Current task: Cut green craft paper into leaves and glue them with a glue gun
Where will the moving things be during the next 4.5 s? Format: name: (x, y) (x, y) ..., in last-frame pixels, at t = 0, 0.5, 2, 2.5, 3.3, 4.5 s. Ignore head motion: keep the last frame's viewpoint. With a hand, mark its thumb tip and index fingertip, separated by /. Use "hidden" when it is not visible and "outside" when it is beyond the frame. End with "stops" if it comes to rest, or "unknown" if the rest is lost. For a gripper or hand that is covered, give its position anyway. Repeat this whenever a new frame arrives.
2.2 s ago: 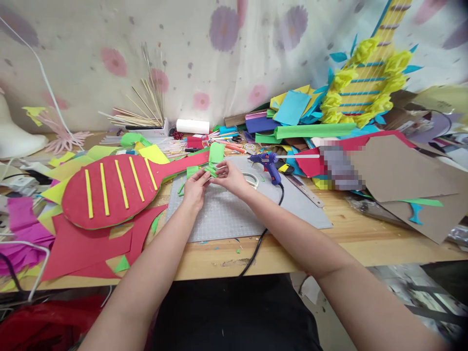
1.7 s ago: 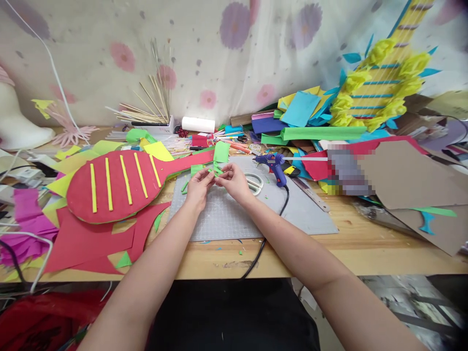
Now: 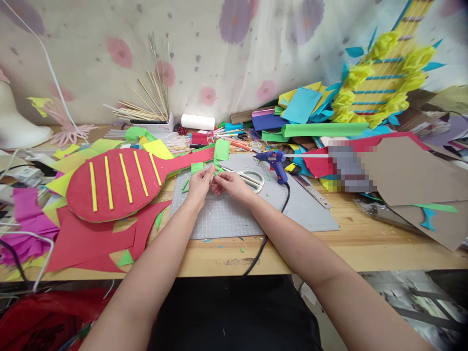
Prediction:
left hand: (218, 165)/(217, 172) (221, 168)/(217, 176) (217, 174)/(215, 172) (216, 175)/(216, 172) (221, 174)/(222, 173) (221, 176)/(223, 175)
right hand: (209, 176)/(213, 185) (210, 173)/(214, 185) (231, 191)/(239, 183) (229, 192)/(238, 184) (235, 187)/(244, 183) (234, 184)/(243, 184)

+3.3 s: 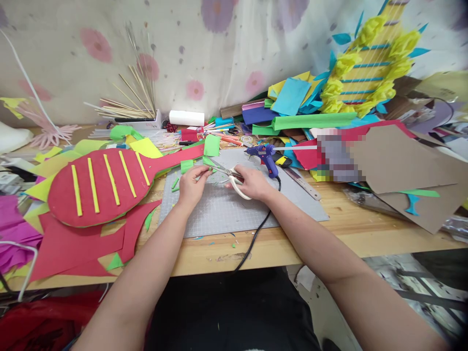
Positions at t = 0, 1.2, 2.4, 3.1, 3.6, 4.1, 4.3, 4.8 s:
white-handled scissors: (232, 175) (229, 175) (232, 176) (236, 173) (232, 177) (237, 169) stops
right hand: (226, 183)/(235, 179) (225, 181)/(234, 180) (228, 186)/(236, 181) (229, 184)/(237, 181) (226, 186)/(237, 184) (231, 177)/(240, 178) stops

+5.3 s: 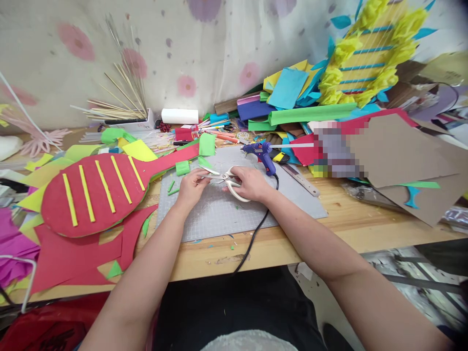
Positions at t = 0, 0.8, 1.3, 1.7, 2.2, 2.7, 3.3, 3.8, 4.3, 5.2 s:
white-handled scissors: (227, 178) (227, 179) (228, 179) (231, 176) (227, 179) (232, 172) (224, 180) (224, 181) (236, 168) (228, 161)
small rolled green paper strip: (206, 176) (208, 177) (208, 176) (209, 173) (208, 175) (208, 174) (202, 176) (202, 176) (155, 161) (157, 160)
left hand: (211, 177)/(211, 175) (213, 177)/(214, 184) (212, 178)/(212, 185) (211, 176)/(214, 178) (211, 177)/(212, 181) (211, 178)/(211, 175) (210, 177)/(205, 176) (210, 177)/(206, 178) (162, 160)/(162, 158) (167, 158)/(163, 163)
right hand: (224, 187)/(232, 181) (226, 187)/(234, 181) (227, 186)/(237, 184) (228, 184)/(237, 180) (224, 186)/(234, 183) (227, 180)/(237, 178) (222, 188)/(231, 184) (223, 188)/(232, 184) (236, 175)/(242, 174) (229, 174)/(220, 169)

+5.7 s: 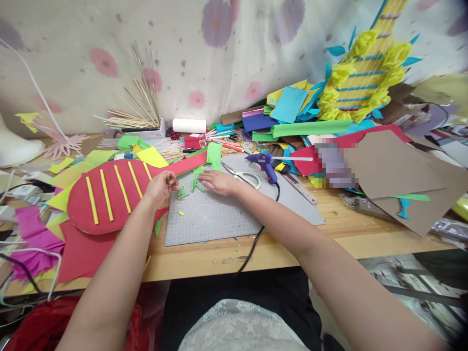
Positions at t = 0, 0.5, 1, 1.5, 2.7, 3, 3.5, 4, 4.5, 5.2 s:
red paper guitar with yellow strips: (113, 193) (113, 193) (113, 193) (113, 193) (113, 193) (113, 193) (115, 194) (106, 138) (100, 160) (149, 174)
small rolled green paper strip: (173, 180) (192, 182) (191, 181) (194, 177) (213, 173) (218, 171) (233, 168) (238, 168) (239, 166) (250, 161)
flat green paper scrap: (216, 168) (223, 164) (227, 160) (230, 156) stops
left hand: (173, 173)/(174, 176) (194, 183)/(192, 185) (200, 180)/(196, 183) (197, 180)/(196, 176) unknown
right hand: (203, 183)/(197, 178) (208, 183)/(201, 176) (216, 173)/(213, 168) (222, 172)/(218, 165) (222, 171)/(223, 178) (218, 179)/(213, 178) (229, 168)/(230, 173) (235, 167)/(235, 171) (237, 165)/(236, 167) (246, 160)/(245, 160)

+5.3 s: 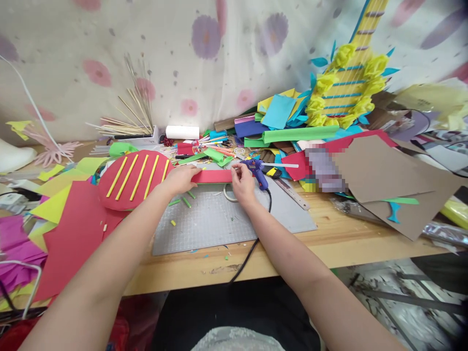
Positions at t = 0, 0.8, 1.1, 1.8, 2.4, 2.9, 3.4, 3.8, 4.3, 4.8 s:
blue hot glue gun: (257, 171) (257, 171) (257, 171) (257, 171) (257, 171) (257, 171) (253, 167) (258, 164) (241, 176) (239, 178)
small rolled green paper strip: (236, 170) (214, 182) (206, 183) (201, 183) (203, 183) (191, 178) (206, 184) stops
left hand: (196, 184)/(203, 170) (215, 183)/(212, 181) (207, 183)/(206, 181) (203, 182)/(200, 177) (204, 183)/(202, 176) (193, 177)/(189, 170) (206, 187)/(205, 179) (210, 190)/(207, 179) (209, 189)/(207, 179) (211, 193)/(208, 178)
right hand: (233, 169)/(232, 168) (213, 187)/(210, 177) (209, 191)/(206, 179) (219, 178)/(221, 185) (220, 179)/(224, 187) (258, 188)/(272, 193) (247, 177)/(253, 174) (250, 171)/(251, 171) (236, 180)/(237, 189) (234, 181)/(238, 190)

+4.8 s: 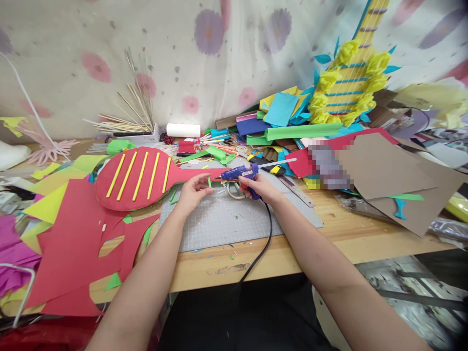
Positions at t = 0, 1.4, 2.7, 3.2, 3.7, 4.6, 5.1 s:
small rolled green paper strip: (209, 181) (199, 177) (208, 184) (209, 185) stops
left hand: (215, 190)/(211, 175) (201, 174)/(200, 168) (209, 180)/(206, 178) (210, 181)/(207, 178) (211, 181)/(209, 179) (213, 182)/(211, 181) (213, 182)/(211, 182)

